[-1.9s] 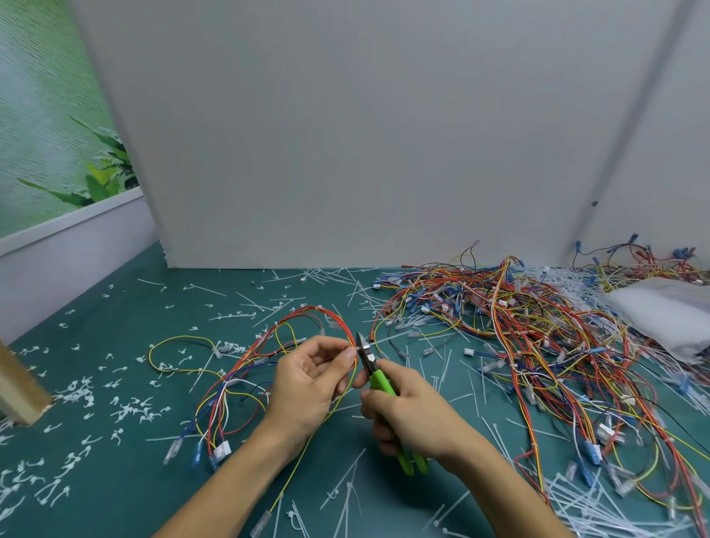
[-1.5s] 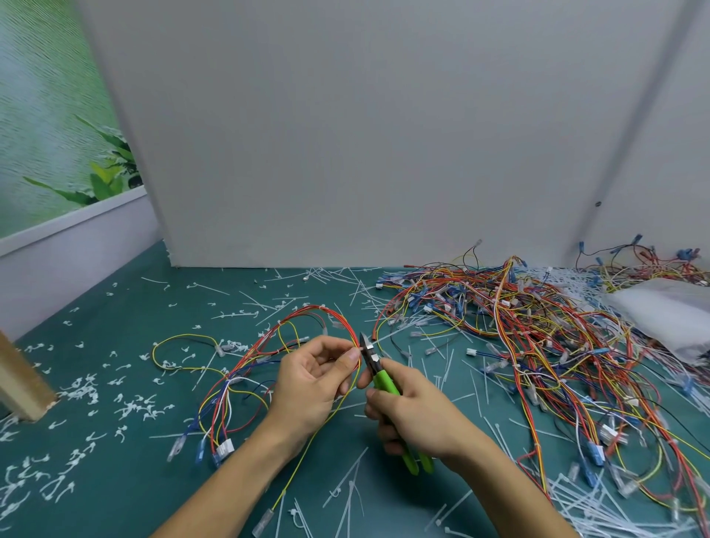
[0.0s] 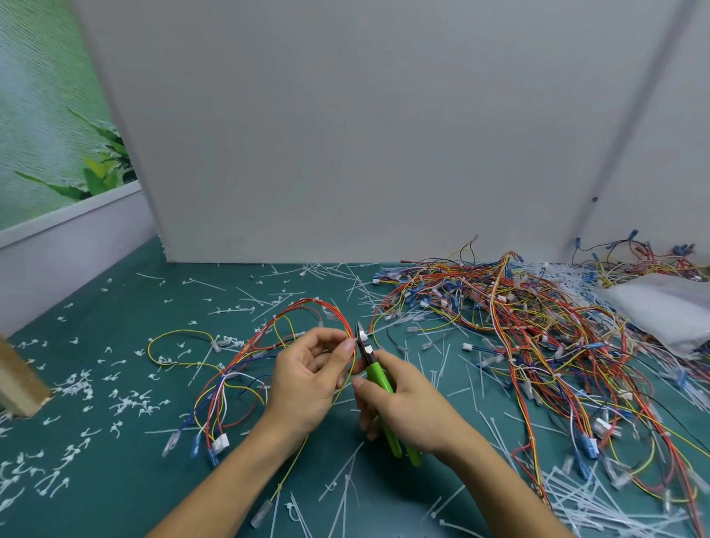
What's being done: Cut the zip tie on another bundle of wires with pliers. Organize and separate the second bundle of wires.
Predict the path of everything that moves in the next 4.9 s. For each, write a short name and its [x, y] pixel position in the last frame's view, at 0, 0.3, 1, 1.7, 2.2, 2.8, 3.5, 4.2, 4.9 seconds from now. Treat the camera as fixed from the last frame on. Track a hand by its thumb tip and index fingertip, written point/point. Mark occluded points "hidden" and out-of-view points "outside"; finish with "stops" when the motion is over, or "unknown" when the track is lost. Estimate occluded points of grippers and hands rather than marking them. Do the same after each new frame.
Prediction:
green-handled cutting pliers: [383, 384] [383, 384] [381, 383] [381, 386] [379, 388] [380, 385] [426, 375] [431, 381] [431, 381]
multicolored wire bundle with connectors: [267, 327] [267, 326] [266, 325] [265, 325] [265, 324] [265, 325] [239, 361] [382, 245] [393, 178]
left hand: [351, 344]/[349, 343] [350, 344]/[348, 343] [347, 341]/[346, 340] [350, 343]/[350, 339] [346, 338]/[344, 336] [347, 339]/[347, 335] [332, 316]/[331, 322] [293, 175]/[313, 206] [284, 215]/[301, 217]
right hand: [353, 377]/[355, 380] [361, 374]/[358, 379] [355, 378]/[353, 381] [352, 373]/[359, 386] [350, 382]/[354, 388] [355, 376]/[356, 384] [406, 364]/[425, 351] [345, 322]/[351, 291] [450, 190]/[427, 185]

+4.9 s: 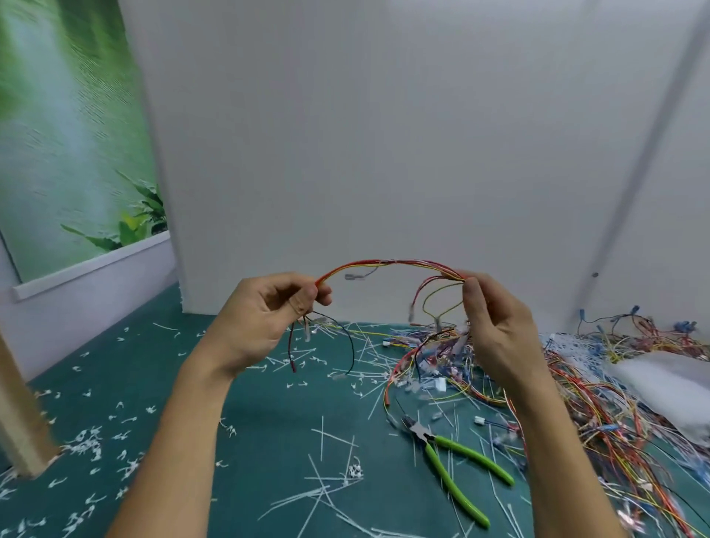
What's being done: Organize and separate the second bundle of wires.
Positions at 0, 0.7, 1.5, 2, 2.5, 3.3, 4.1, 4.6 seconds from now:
multicolored wire bundle with connectors: [416, 265] [413, 281] [392, 310] [387, 312] [394, 316] [379, 324] [378, 325] [375, 318]
left hand: [316, 292]/[330, 293] [318, 299]/[335, 305] [356, 310]/[351, 332] [345, 316]/[349, 316] [383, 308]/[392, 310] [362, 331]/[370, 328] [390, 336]/[386, 344] [370, 334]/[378, 334]
right hand: [468, 279]/[447, 272] [468, 289]/[458, 281] [416, 310]/[423, 300] [428, 317]/[427, 315] [400, 320]/[403, 314] [416, 333]/[404, 321] [420, 316]/[415, 313] [426, 319]/[427, 302]

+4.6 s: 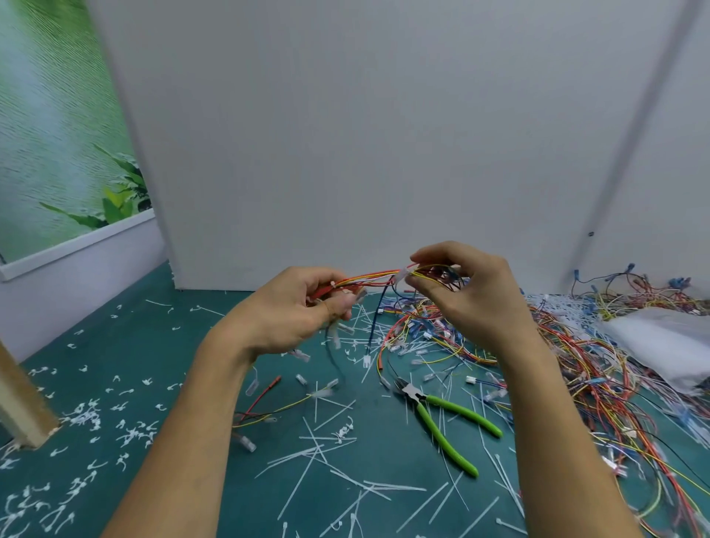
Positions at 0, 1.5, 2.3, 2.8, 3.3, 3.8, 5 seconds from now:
multicolored wire bundle with connectors: [361, 281] [317, 269] [396, 267] [468, 196] [433, 219] [376, 307] hidden
left hand: [355, 296]/[364, 297] [300, 244]/[318, 264] [403, 272]/[398, 257] [388, 293]/[383, 310] [315, 270]/[354, 280] [260, 264]/[263, 254] unknown
right hand: [412, 280]/[414, 263] [464, 266]/[437, 271] [373, 291]/[384, 264] [512, 234]/[471, 215] [469, 231]/[449, 238] [492, 294]/[460, 271] unknown

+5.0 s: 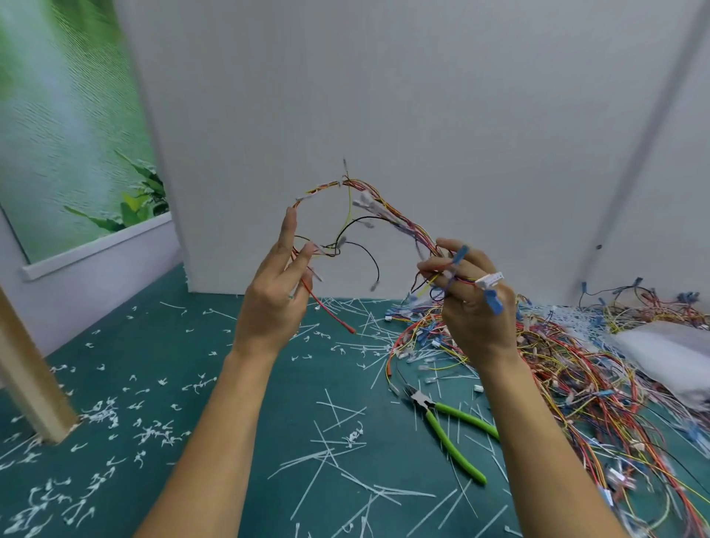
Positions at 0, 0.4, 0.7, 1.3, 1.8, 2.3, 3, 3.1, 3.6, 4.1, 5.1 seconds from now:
multicolored wire bundle with connectors: hidden [382, 281] [392, 255] [386, 257] [380, 207] [379, 182] [384, 277] [385, 272] [389, 267] [366, 259] [372, 290]

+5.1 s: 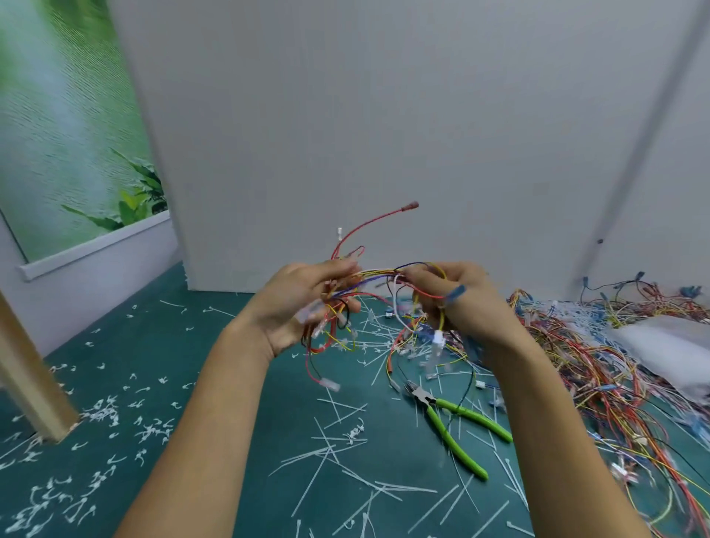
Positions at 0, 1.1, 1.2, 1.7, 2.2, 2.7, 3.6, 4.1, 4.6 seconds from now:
multicolored wire bundle with connectors: [372, 286] [395, 238] [395, 239] [387, 261] [366, 265] [367, 249] [403, 238] [424, 194] [514, 354]
left hand: [356, 265]/[363, 278] [267, 226]/[277, 234] [266, 227]/[277, 234] [279, 220]/[287, 222] [267, 236]/[276, 238] [241, 251]/[254, 259] [317, 272]/[323, 301] [413, 269]/[463, 287] [551, 436]/[556, 458]

